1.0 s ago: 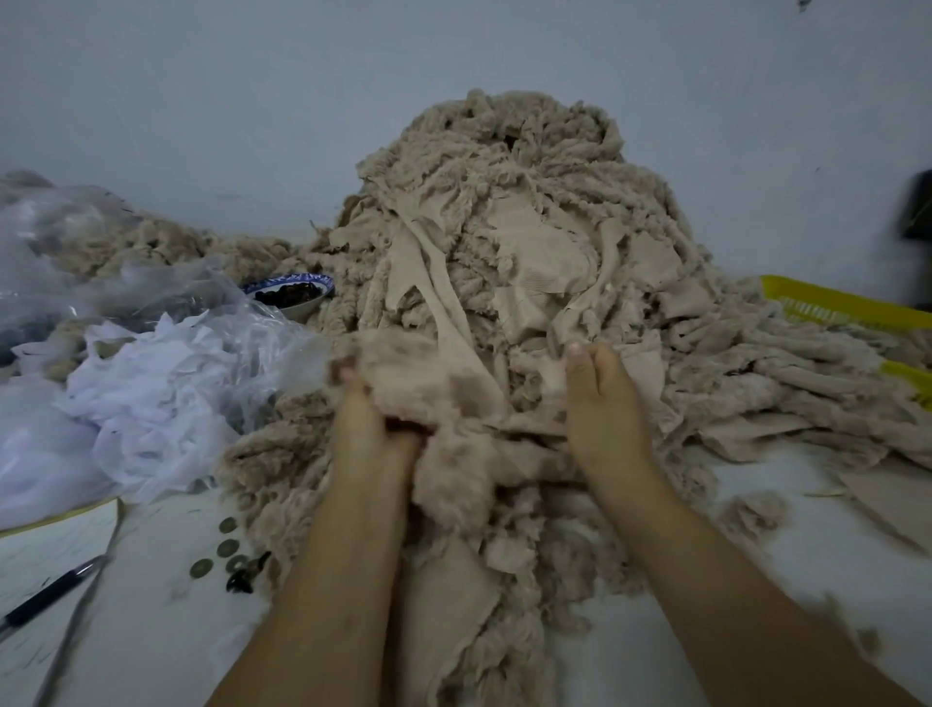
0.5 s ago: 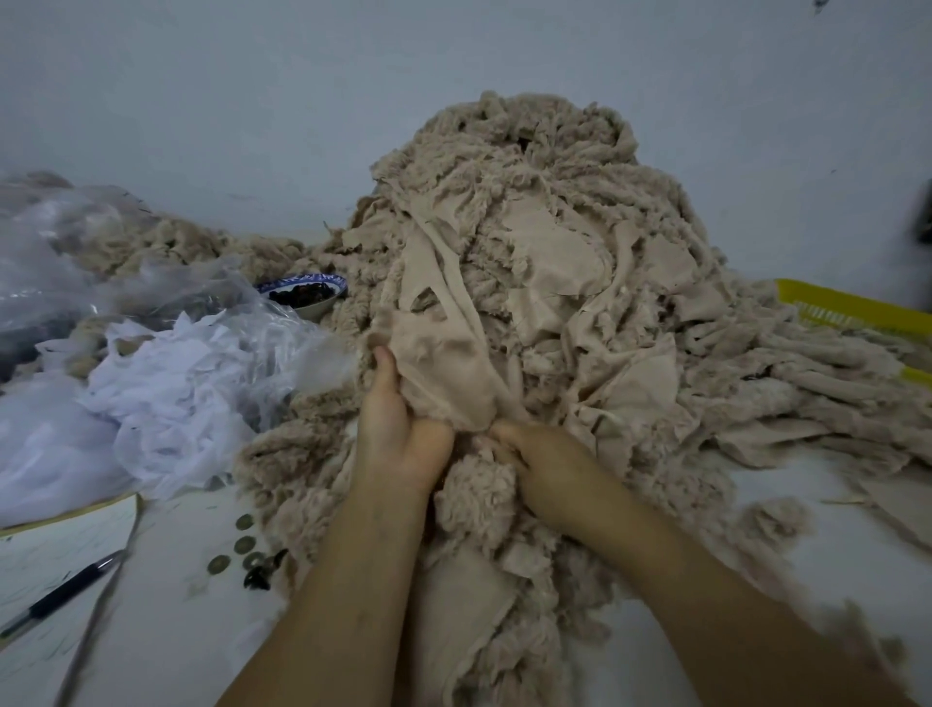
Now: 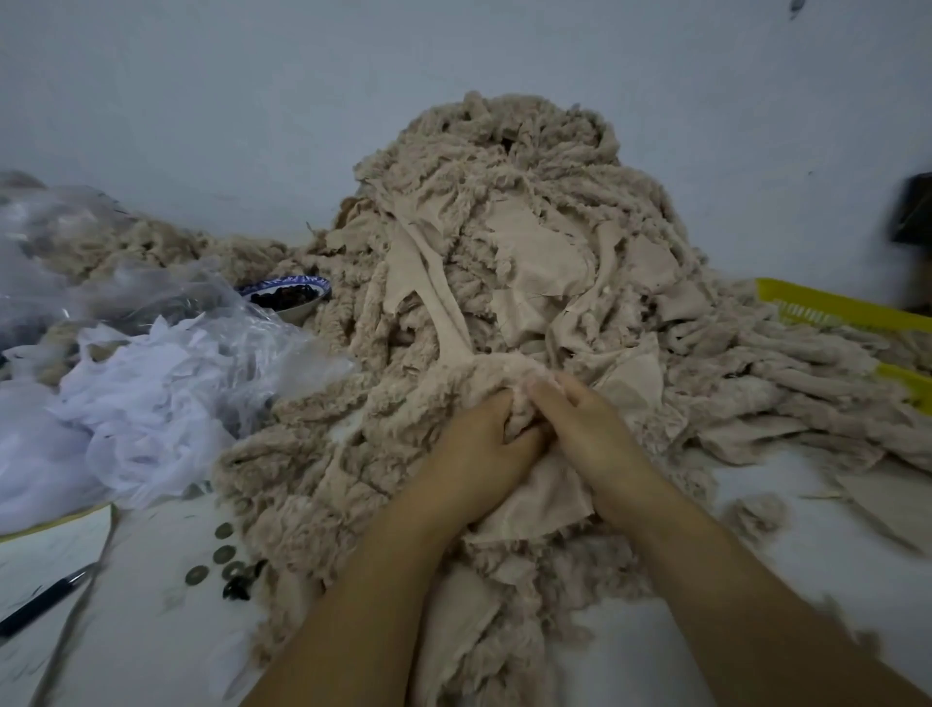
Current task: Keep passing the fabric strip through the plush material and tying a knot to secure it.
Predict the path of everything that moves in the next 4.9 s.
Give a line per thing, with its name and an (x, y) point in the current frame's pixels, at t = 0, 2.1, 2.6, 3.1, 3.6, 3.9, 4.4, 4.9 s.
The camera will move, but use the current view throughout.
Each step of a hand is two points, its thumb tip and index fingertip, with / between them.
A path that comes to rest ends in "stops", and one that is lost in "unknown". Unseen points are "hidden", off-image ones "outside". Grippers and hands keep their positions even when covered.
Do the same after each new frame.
large beige plush fabric sheet: (495, 386) (499, 399) (473, 398) (504, 390) (493, 398) (490, 387) (516, 378) (566, 355)
right hand: (520, 368)/(504, 383) (602, 336)/(594, 367) (519, 404)/(525, 401) (559, 384)/(554, 383) (573, 397)/(556, 396) (517, 379)/(513, 333) (557, 351)/(546, 351) (581, 378)/(565, 393)

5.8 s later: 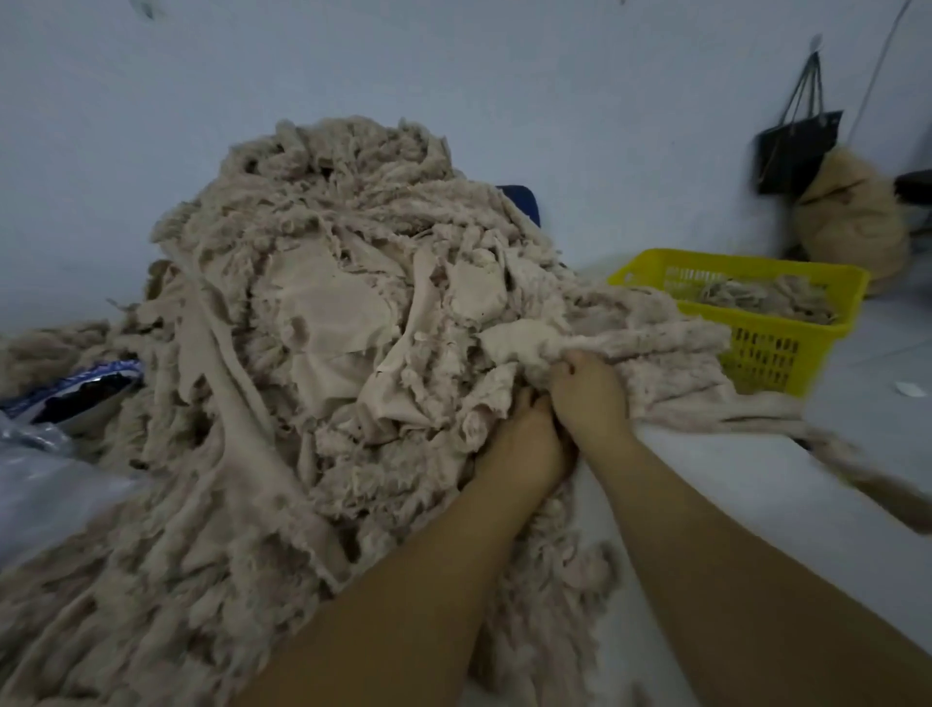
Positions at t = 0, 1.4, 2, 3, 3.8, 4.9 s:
large beige plush fabric sheet: (488, 379) (425, 388) (308, 462) (297, 465) (237, 486) (363, 423)
left hand: (566, 424)/(554, 407) (373, 358)/(402, 357) (191, 485)/(220, 458) (280, 528)/(333, 552) (92, 461)/(125, 481) (384, 466)/(383, 483)
right hand: (560, 357)/(550, 366) (459, 315)/(423, 339) (417, 402)/(402, 468) (365, 422)/(364, 431) (323, 501)/(329, 494) (391, 404)/(401, 409)

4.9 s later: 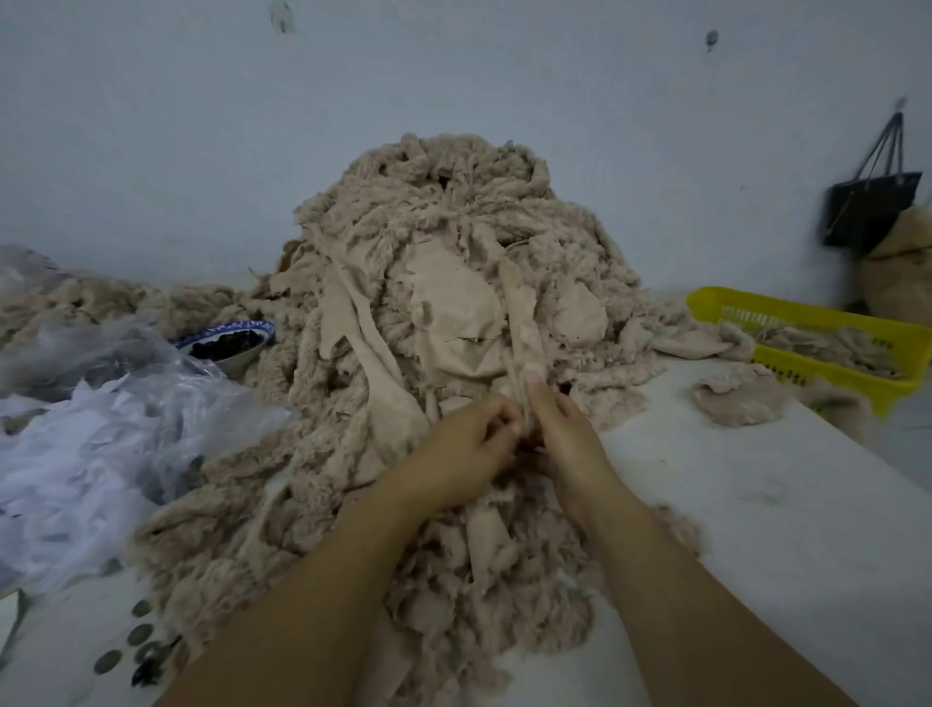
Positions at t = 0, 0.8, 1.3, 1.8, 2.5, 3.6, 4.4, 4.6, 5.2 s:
large beige plush fabric sheet: (502, 386) (467, 385) (454, 387) (434, 375) (432, 363) (425, 395) (424, 399) (430, 403) (393, 380)
small beige plush piece: hidden hidden (546, 416) (536, 406) (442, 431) hidden hidden hidden hidden
left hand: (521, 422)/(525, 433) (439, 378)/(475, 395) (336, 392)/(346, 398) (373, 382)/(326, 366) (420, 394)/(459, 400) (407, 402)/(425, 392) (454, 419)/(457, 414) (502, 472)/(512, 474) (376, 400)/(402, 385)
right hand: (524, 374)/(519, 385) (520, 368)/(474, 373) (589, 359)/(523, 393) (572, 354)/(511, 374) (451, 400)/(448, 425) (459, 405)/(463, 440) (476, 389)/(462, 406) (438, 415)/(450, 454) (429, 428)/(439, 455)

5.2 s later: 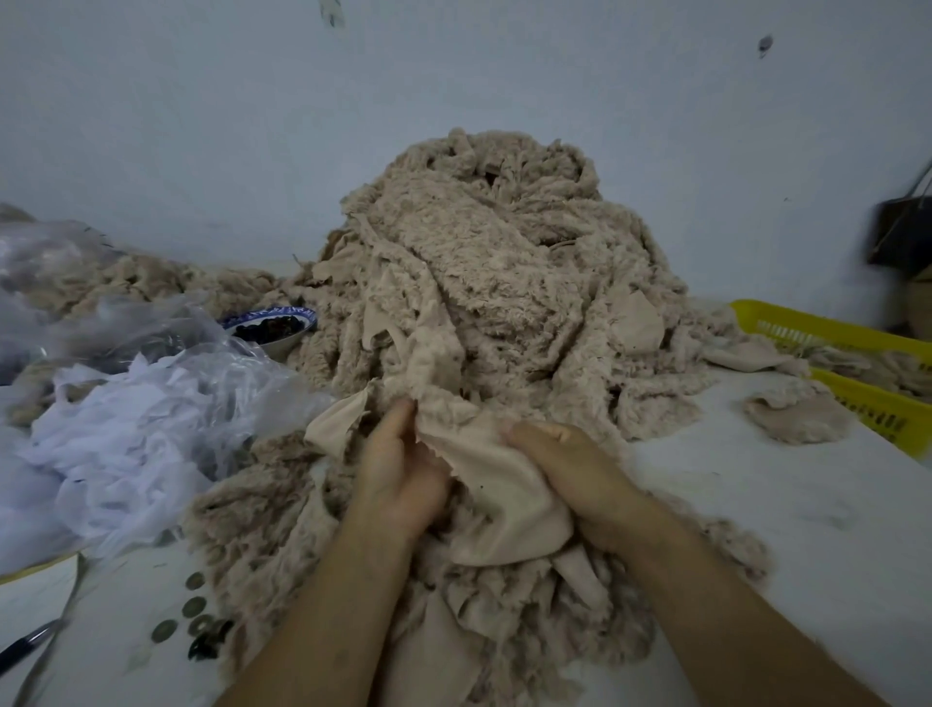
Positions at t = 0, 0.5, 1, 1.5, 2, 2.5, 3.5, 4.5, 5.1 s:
large beige plush fabric sheet: (451, 372) (463, 395) (484, 402) (488, 390) (456, 394) (430, 389) (489, 355) (489, 355) (521, 382)
long beige plush piece: (498, 488) (510, 524) (522, 513) (545, 522) (507, 540) (567, 493) (475, 471) (842, 461) (842, 461)
left hand: (430, 391)/(457, 377) (495, 431)/(480, 469) (469, 390)/(477, 427) (575, 481)/(523, 533) (473, 401)/(493, 420) (388, 386)/(420, 400) (461, 390)/(478, 392) (459, 393)/(459, 375) (537, 432)/(558, 471)
right hand: (491, 422)/(494, 451) (484, 415)/(478, 426) (587, 402)/(575, 416) (551, 396)/(532, 412) (461, 440)/(459, 470) (638, 352)/(605, 361) (484, 422)/(500, 440) (576, 375)/(538, 395) (561, 376)/(536, 401)

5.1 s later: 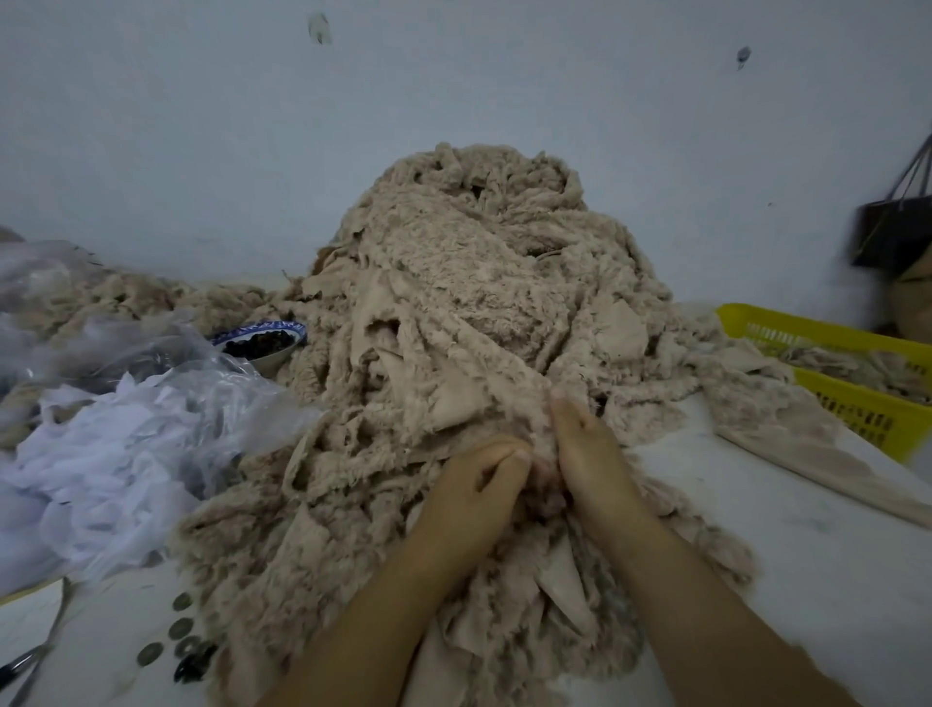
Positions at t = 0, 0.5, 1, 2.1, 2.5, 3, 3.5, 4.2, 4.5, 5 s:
large beige plush fabric sheet: (502, 394) (447, 423) (504, 417) (491, 414) (527, 422) (486, 397) (477, 398) (462, 392) (494, 393) (498, 402)
left hand: (521, 443)/(543, 480) (418, 402)/(432, 428) (558, 497)/(550, 522) (485, 413)/(506, 409) (530, 449)/(548, 469) (418, 399)/(449, 389) (468, 405)/(480, 404) (419, 399)/(406, 378) (517, 420)/(523, 423) (525, 465)/(530, 465)
right hand: (545, 386)/(521, 411) (462, 454)/(482, 493) (519, 416)/(520, 439) (520, 390)/(493, 406) (573, 377)/(529, 384) (555, 390)/(563, 386) (472, 431)/(458, 420) (532, 400)/(508, 424) (534, 388)/(493, 413) (552, 414)/(543, 419)

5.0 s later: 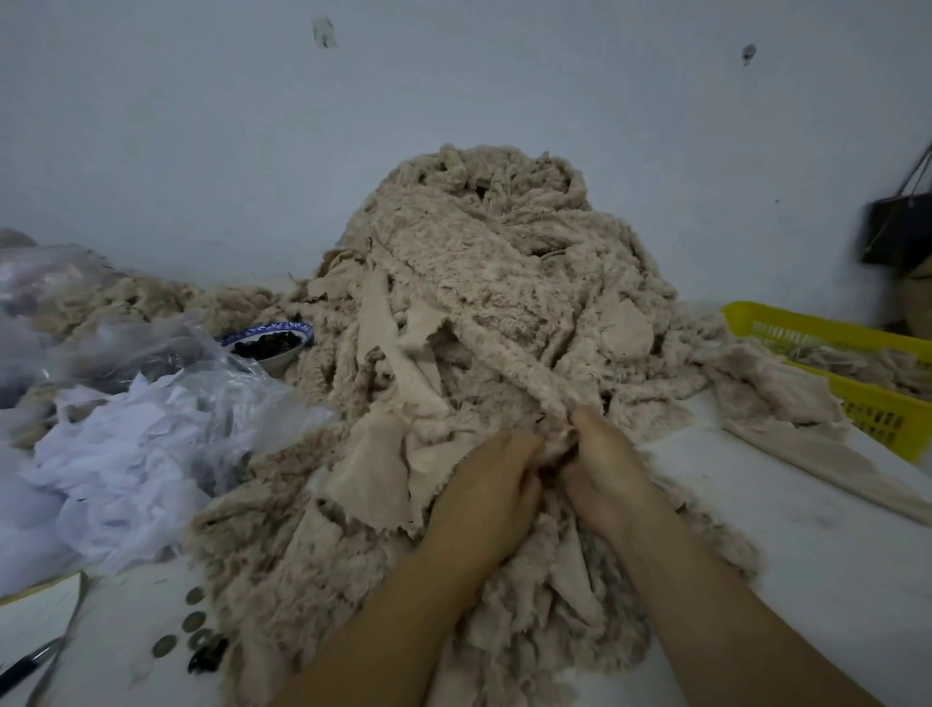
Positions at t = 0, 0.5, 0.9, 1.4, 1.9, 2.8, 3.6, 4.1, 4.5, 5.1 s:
large beige plush fabric sheet: (502, 401) (486, 413) (493, 414) (508, 413) (494, 407) (512, 408) (511, 418) (508, 419) (534, 405) (506, 421)
left hand: (530, 464)/(535, 464) (378, 433)/(368, 390) (422, 418)/(442, 388) (511, 394)/(528, 408) (462, 357)/(478, 366) (527, 403)/(544, 414) (470, 381)/(498, 422) (407, 375)/(442, 414) (555, 428)/(539, 412) (502, 420)/(519, 433)
right hand: (557, 413)/(548, 418) (575, 408)/(569, 410) (588, 405)/(579, 411) (538, 393)/(501, 406) (508, 409)/(496, 411) (526, 392)/(496, 407) (571, 384)/(550, 370) (591, 375)/(591, 373) (575, 369)/(585, 368) (509, 393)/(498, 395)

